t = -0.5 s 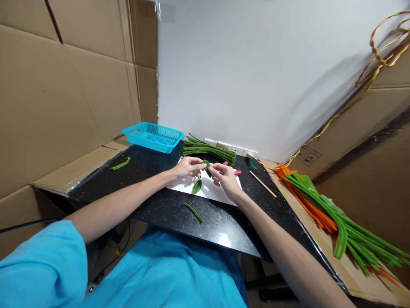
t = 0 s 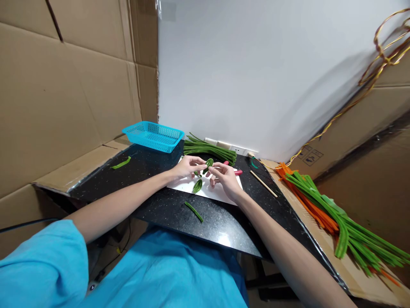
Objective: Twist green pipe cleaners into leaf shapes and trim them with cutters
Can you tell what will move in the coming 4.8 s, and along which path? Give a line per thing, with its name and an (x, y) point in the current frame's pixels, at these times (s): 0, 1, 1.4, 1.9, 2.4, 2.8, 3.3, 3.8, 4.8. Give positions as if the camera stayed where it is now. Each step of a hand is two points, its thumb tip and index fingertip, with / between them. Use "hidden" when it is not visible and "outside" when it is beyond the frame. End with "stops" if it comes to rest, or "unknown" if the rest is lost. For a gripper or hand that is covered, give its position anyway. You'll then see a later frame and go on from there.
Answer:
green pipe cleaner leaf: (208, 165) (208, 166) (210, 164) (200, 176) stops
left hand: (210, 167)/(208, 167) (209, 167)/(208, 169) (206, 165)/(204, 172) (188, 156)/(191, 155) (184, 155)/(185, 152) (188, 150)/(186, 152) (188, 153)/(186, 154) (184, 145)/(182, 150) (185, 140)/(182, 145)
right hand: (208, 167)/(208, 169) (209, 167)/(209, 168) (211, 165)/(211, 166) (212, 171)/(209, 169) (211, 176)/(205, 176) (211, 175)/(206, 177) (214, 174)/(209, 176) (218, 172)/(213, 175) (236, 176)/(222, 164)

